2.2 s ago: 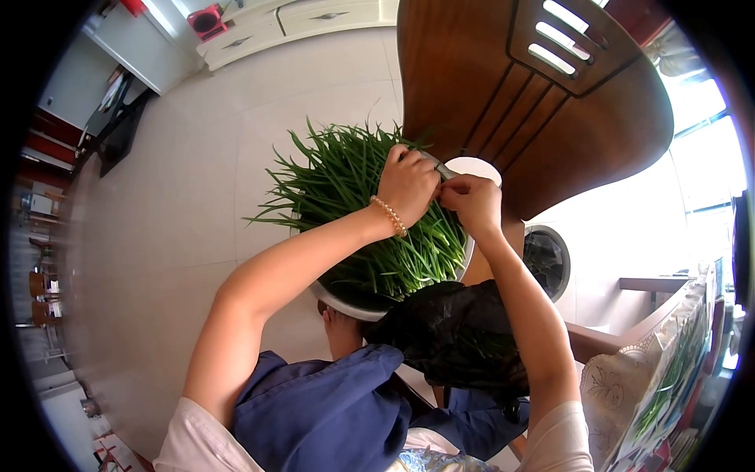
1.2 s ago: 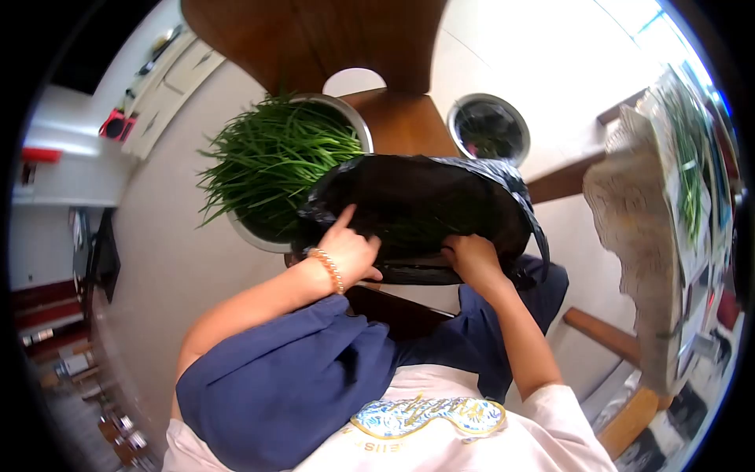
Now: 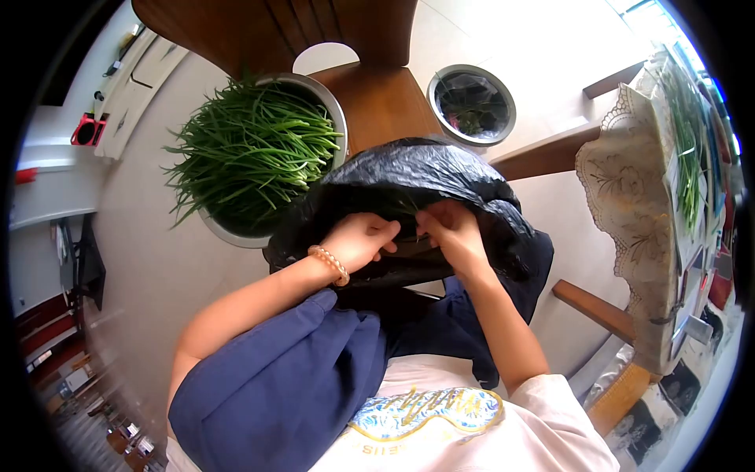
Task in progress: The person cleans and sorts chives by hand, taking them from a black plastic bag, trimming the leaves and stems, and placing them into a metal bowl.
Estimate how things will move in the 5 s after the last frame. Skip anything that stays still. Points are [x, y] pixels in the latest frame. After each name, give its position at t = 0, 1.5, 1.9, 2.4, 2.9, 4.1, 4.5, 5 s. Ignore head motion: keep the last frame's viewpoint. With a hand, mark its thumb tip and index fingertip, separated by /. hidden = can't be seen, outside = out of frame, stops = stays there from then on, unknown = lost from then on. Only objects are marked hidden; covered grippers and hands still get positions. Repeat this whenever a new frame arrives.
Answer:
green chive stalk: [408, 209] [373, 228] [374, 217] [377, 216] [369, 216] hidden hidden [413, 277]
left hand: [398, 226]/[392, 238] [375, 218]/[380, 216] [369, 202]/[373, 201] [376, 211]/[379, 212] [381, 219]/[382, 223] [386, 234]/[387, 234] [384, 238]/[386, 233] [400, 312]/[420, 297]
right hand: [418, 221]/[423, 218] [388, 240]/[385, 252] [433, 241]/[434, 247] [395, 241]/[399, 235] [401, 230]/[399, 224] [408, 234]/[401, 237] [402, 235]/[401, 245] [421, 224]/[427, 211]

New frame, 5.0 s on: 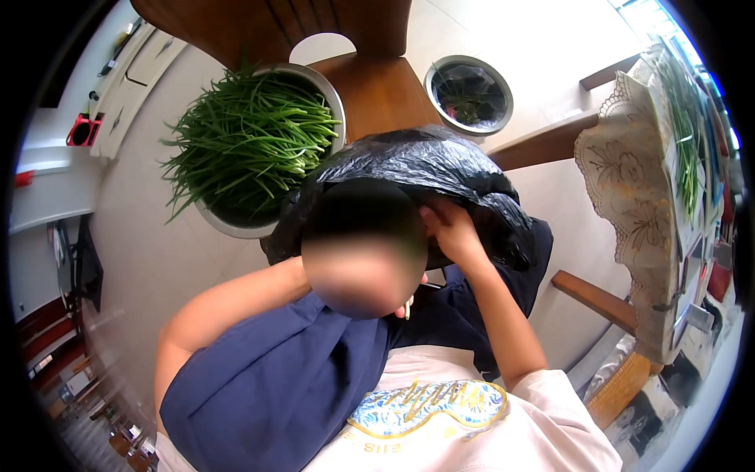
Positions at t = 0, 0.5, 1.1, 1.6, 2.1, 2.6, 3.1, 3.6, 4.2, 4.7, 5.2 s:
black plastic bag: [407, 192] [410, 192] [399, 200] [397, 191] [407, 175] [404, 190] stops
green chive stalk: [415, 262] [421, 248] [264, 130] hidden hidden hidden hidden hidden hidden hidden hidden
green chive stalk: hidden hidden hidden hidden [436, 183] [410, 203] [395, 200] [389, 208] [381, 219] [381, 216] [410, 259]
left hand: [403, 297]/[423, 283] [391, 289]/[396, 284] [248, 120]/[253, 126] [407, 275]/[398, 257] [390, 170]/[371, 152] [404, 233]/[399, 221] [387, 207]/[382, 211] [402, 237]/[389, 237] [383, 214]/[375, 227] [383, 213]/[378, 224] [410, 281]/[407, 285]
right hand: [421, 210]/[427, 197] [443, 193]/[437, 191] [452, 197]/[455, 178] [446, 198]/[455, 187] [448, 185]/[443, 187] [416, 206]/[411, 205] [405, 207]/[398, 217] [399, 213]/[394, 218] [413, 222]/[410, 219] [396, 236]/[395, 233] [423, 199]/[411, 202]

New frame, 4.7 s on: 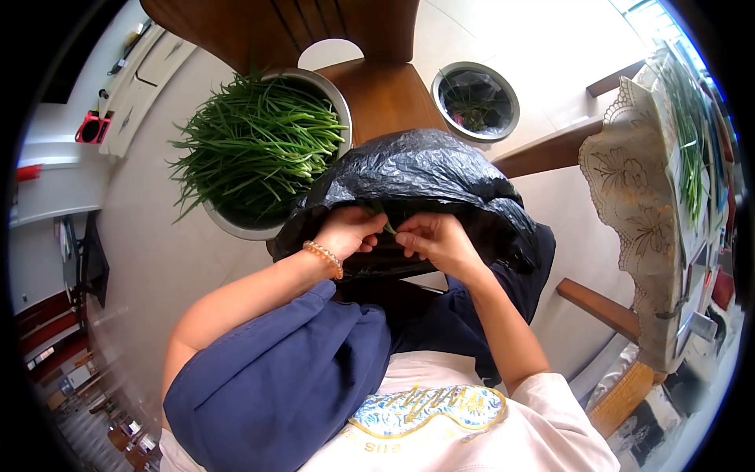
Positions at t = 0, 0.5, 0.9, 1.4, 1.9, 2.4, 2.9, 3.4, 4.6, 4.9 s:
black plastic bag: [407, 196] [407, 196] [430, 198] [418, 190] [424, 192] [401, 202] [421, 201] [405, 195] stops
green chive stalk: [385, 221] [412, 263] [426, 258] [431, 214] [439, 205] [249, 122] hidden hidden hidden hidden
left hand: [387, 217]/[382, 228] [411, 285]/[408, 289] [398, 304]/[413, 299] [381, 289]/[405, 284] [388, 287]/[410, 283] [254, 122]/[268, 120] [368, 257]/[385, 225] [390, 266]/[393, 233] [382, 210]/[382, 221] [390, 212]/[392, 224]
right hand: [399, 241]/[399, 237] [425, 204]/[414, 207] [476, 188]/[468, 181] [444, 208]/[439, 206] [435, 210]/[430, 211] [439, 219]/[429, 211] [467, 172]/[467, 160] [454, 231]/[453, 230] [420, 213]/[421, 209] [407, 229]/[409, 218]

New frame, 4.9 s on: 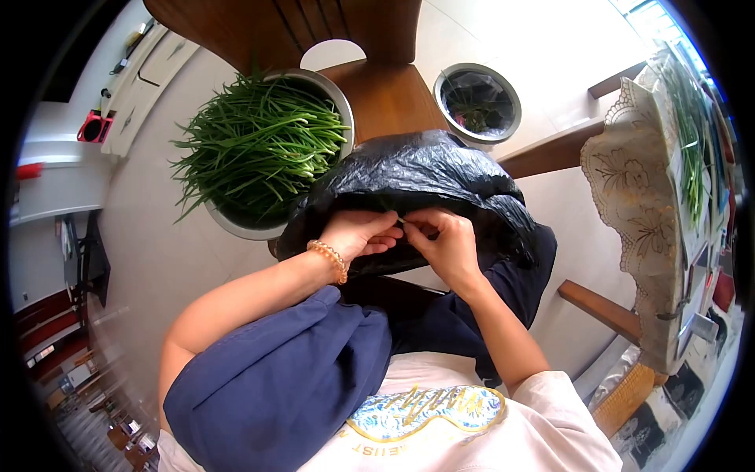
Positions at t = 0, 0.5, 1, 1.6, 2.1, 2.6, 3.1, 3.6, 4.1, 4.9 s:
left hand: [392, 212]/[394, 224] [393, 222]/[392, 233] [392, 221]/[393, 230] [395, 227]/[393, 236] [378, 216]/[383, 221] [388, 224]/[390, 226] [387, 217]/[387, 226] [391, 212]/[394, 219] [390, 205]/[389, 219] [381, 204]/[384, 219]
right hand: [409, 229]/[411, 218] [404, 234]/[404, 229] [405, 235]/[403, 235] [409, 237]/[404, 242] [430, 226]/[430, 223] [403, 234]/[399, 239] [422, 220]/[419, 218] [401, 228]/[399, 234] [416, 220]/[430, 224] [397, 228]/[403, 226]

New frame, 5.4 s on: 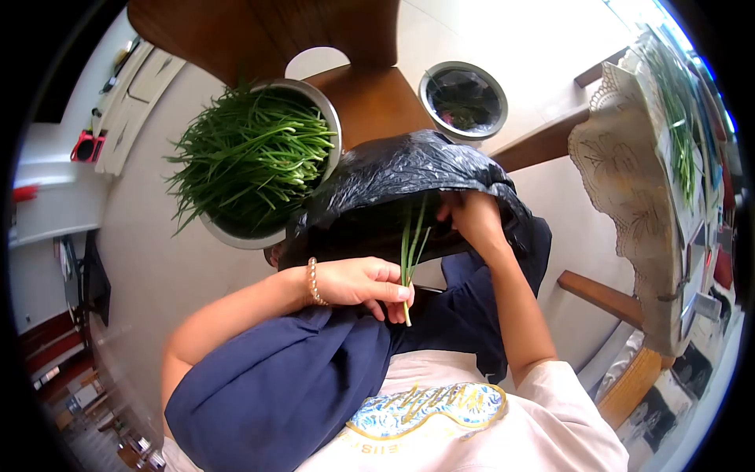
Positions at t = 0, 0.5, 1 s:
right hand: [449, 200]/[447, 196] [440, 227]/[435, 219] [439, 236]/[433, 225]

